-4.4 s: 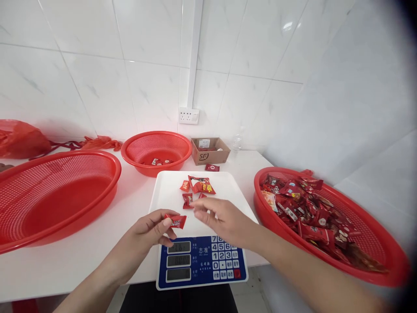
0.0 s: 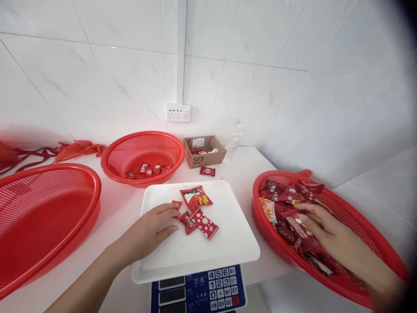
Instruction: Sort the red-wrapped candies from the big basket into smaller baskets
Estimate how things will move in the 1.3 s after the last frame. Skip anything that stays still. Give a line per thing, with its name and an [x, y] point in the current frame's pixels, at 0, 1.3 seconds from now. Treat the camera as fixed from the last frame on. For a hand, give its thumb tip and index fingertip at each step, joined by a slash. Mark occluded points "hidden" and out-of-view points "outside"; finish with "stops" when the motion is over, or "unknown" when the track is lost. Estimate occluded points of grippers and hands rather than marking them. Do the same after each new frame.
dark red packet with white label: [296, 223] [213, 213]
left hand: [175, 226]/[183, 217] [183, 227]/[188, 214]
right hand: [297, 214]/[292, 209] [212, 241]/[204, 223]

